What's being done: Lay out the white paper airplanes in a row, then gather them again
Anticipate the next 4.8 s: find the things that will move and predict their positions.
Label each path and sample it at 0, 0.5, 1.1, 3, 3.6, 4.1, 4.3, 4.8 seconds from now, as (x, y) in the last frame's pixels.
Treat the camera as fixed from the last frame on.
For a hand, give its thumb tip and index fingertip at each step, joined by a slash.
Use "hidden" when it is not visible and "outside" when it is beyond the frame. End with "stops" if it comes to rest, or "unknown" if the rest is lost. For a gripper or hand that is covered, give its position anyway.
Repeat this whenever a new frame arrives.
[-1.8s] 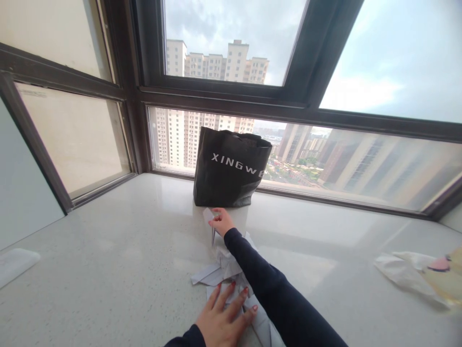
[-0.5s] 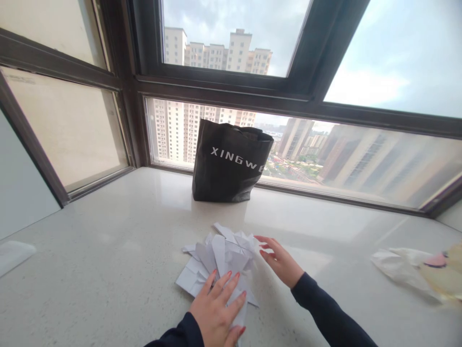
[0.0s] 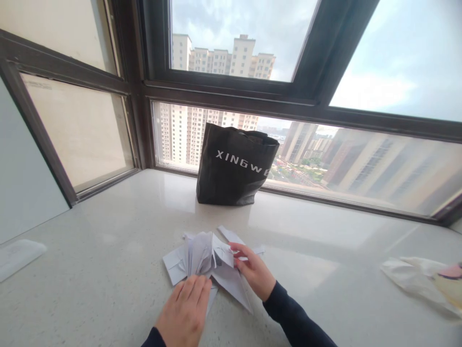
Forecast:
white folded paper square with star creases: (206, 297) (193, 298) (166, 286) (147, 291) stops
white folded paper square: (224, 254) (208, 251) (208, 251) (199, 245) (193, 247) (184, 240) stops
white paper airplane: (195, 253) (193, 255) (193, 255) hidden (161, 244) (154, 236) stops
white paper airplane: (205, 249) (204, 250) (204, 250) (180, 241) (176, 235) (164, 231) stops
long narrow white folded paper: (232, 284) (223, 278) (213, 270) (192, 264) (191, 273) (181, 263) stops
left hand: (199, 309)/(214, 286) (259, 335)/(258, 298) (205, 309)/(216, 288) (187, 271)/(176, 242) (178, 284)/(179, 248) (184, 291)/(188, 257) (199, 333)/(200, 283) (188, 315)/(190, 271)
right hand: (241, 260)/(231, 246) (251, 249)/(245, 244) (235, 258)/(230, 242) (200, 268)/(204, 233) (207, 262)/(204, 239) (212, 255)/(208, 234) (210, 269)/(205, 240) (208, 259)/(201, 236)

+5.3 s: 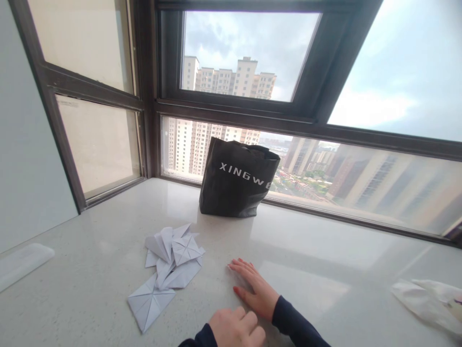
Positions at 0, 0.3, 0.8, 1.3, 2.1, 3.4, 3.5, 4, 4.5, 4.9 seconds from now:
white folded paper square: (186, 250) (186, 250) (186, 250) (186, 250) (186, 250) (188, 250) (192, 252) (220, 262) (239, 269) (226, 263)
white folded paper square: (152, 258) (152, 258) (152, 258) (152, 258) (152, 258) hidden hidden (174, 260) (191, 270) (191, 270)
long narrow white folded paper: (183, 275) (183, 275) (183, 275) (183, 275) (183, 275) (183, 275) (186, 275) (210, 288) (228, 301) (228, 301)
left hand: (255, 339)/(251, 335) (236, 319)/(233, 317) (235, 319)/(232, 319) (237, 318)/(234, 320) (238, 318)/(234, 321) (175, 252)/(171, 238) (180, 257)/(178, 241) (209, 267)/(208, 251) (222, 274)/(224, 251) (223, 263)/(217, 244)
right hand: (238, 289)/(229, 269) (237, 288)/(228, 270) (238, 287)/(228, 269) (237, 288)/(227, 269) (236, 287)/(227, 269) (236, 287)/(228, 268) (237, 286)/(229, 267) (244, 271)/(237, 262) (252, 267)/(248, 251) (240, 291)/(227, 284)

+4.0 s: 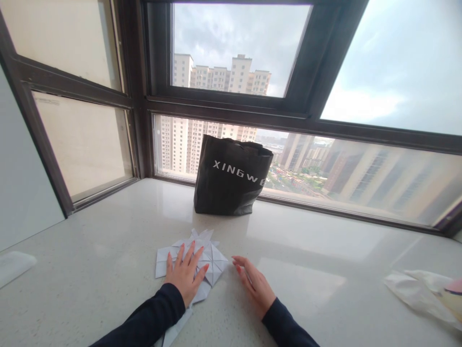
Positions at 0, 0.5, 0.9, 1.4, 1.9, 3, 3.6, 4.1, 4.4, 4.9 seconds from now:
white folded paper square: (213, 262) (230, 271) (216, 266) (170, 241) (173, 244) (210, 273) (212, 278) (208, 288) (212, 284) (219, 277)
white folded paper square: (165, 262) (179, 274) (179, 274) (179, 274) (179, 274) (240, 274) (238, 278) (227, 295) stops
long narrow white folded paper: (203, 289) (218, 302) stops
left hand: (203, 268)/(203, 251) (216, 274)/(217, 251) (215, 264)/(210, 244) (166, 250)/(178, 244) (178, 266)/(178, 233) (211, 266)/(213, 255) (216, 271)/(217, 262) (225, 289)/(225, 279) (224, 294)/(227, 277) (224, 296)/(228, 277)
right hand: (238, 270)/(232, 261) (246, 266)/(242, 250) (233, 292)/(220, 285) (232, 286)/(220, 273) (232, 290)/(219, 276) (246, 265)/(245, 268) (248, 266)/(249, 251) (233, 285)/(233, 268) stops

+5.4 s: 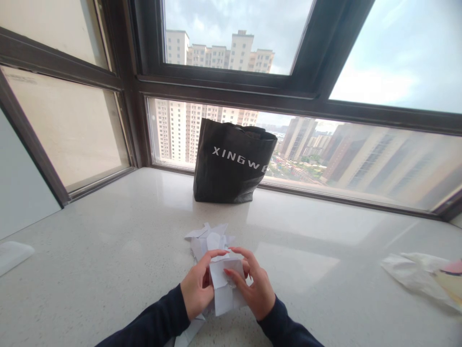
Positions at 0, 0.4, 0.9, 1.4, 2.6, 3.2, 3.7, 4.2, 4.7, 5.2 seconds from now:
white folded paper square with star creases: (189, 333) (189, 333) (189, 333) (189, 333) (189, 333) (189, 333) (189, 333) (189, 333) (181, 326) outside
white folded paper square: (228, 284) (227, 284) (226, 278) (209, 246) (196, 234) (246, 299) (276, 316) (281, 316) stops
left hand: (227, 283)/(227, 256) (229, 284)/(227, 256) (228, 285)/(227, 254) (207, 250)/(210, 243) (195, 239)/(200, 234) (229, 299)/(220, 246) (175, 279)/(188, 255) (188, 232)/(192, 226) (181, 316)/(172, 296) (176, 312)/(182, 292)
right hand: (230, 269)/(231, 252) (229, 270)/(230, 253) (230, 268)/(230, 253) (238, 264)/(237, 249) (229, 269)/(224, 261) (252, 285)/(260, 291) (280, 308)/(286, 309) (284, 300)/(289, 273) (292, 296)/(292, 273) (302, 296)/(303, 270)

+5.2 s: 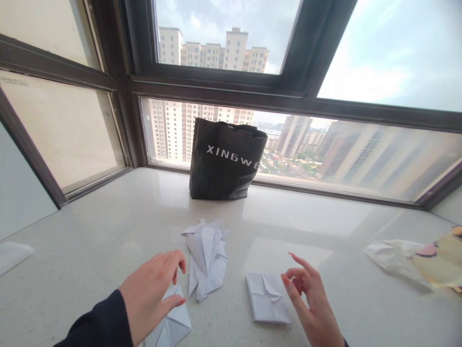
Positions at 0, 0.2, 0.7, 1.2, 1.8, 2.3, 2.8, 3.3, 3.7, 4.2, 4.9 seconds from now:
white folded paper square with star creases: (172, 323) (173, 316) (183, 328) (289, 331) hidden hidden hidden hidden hidden hidden hidden
white folded paper square: (268, 298) (268, 298) (268, 298) (268, 298) (270, 297) (268, 298) (259, 295) (258, 299) (241, 301) stops
white paper airplane: (196, 249) (196, 249) (196, 249) (196, 249) (196, 249) (196, 249) (196, 249) (202, 239) (201, 236) (178, 227) (177, 244)
white paper airplane: (207, 244) (207, 244) (207, 244) (207, 244) (207, 244) (207, 244) (207, 244) hidden hidden hidden (209, 222)
left hand: (173, 300)/(179, 282) (166, 320)/(172, 286) (172, 332)/(173, 322) (274, 319)/(263, 326) (239, 289)/(256, 275) outside/(266, 307) (261, 328)/(267, 309) (191, 262)/(215, 252) (196, 251)/(209, 247) (178, 222)/(165, 203) (177, 231)/(180, 223)
right hand: (288, 280)/(291, 257) (289, 281)/(289, 259) (289, 284)/(284, 265) (289, 292)/(276, 265) (276, 279)/(274, 261) (272, 282)/(274, 260) (268, 296)/(265, 303) (269, 297)/(266, 305) (276, 294)/(277, 300) (247, 273)/(236, 270) (220, 225)/(221, 209)

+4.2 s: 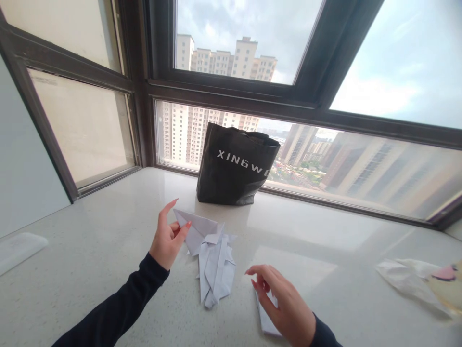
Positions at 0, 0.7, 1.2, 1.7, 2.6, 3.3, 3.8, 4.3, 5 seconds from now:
white paper airplane: (193, 229) (187, 246) (198, 260) (197, 255) (216, 263) (262, 228) (255, 229) (252, 226) (252, 226)
white paper airplane: hidden (217, 226) (214, 261) (210, 261) (221, 273) (264, 226) (258, 226) stops
long narrow white folded paper: (219, 274) (219, 274) (219, 274) (219, 274) (219, 274) (219, 274) (219, 274) (219, 274) (212, 249)
left hand: (191, 224)/(177, 204) (187, 233)/(190, 225) (205, 257)/(210, 235) (206, 252)/(199, 224) (211, 256)/(201, 229) (198, 256)/(211, 247) (196, 250)/(206, 242) (193, 251)/(199, 238) (183, 243)/(196, 237)
right hand: (258, 282)/(246, 277) (228, 230)/(229, 213) (228, 256)/(223, 252) (225, 257)/(220, 249) (231, 276)/(231, 265) (266, 231)/(266, 224) (265, 232)/(255, 231) (253, 233)/(242, 228) (225, 239)/(225, 241)

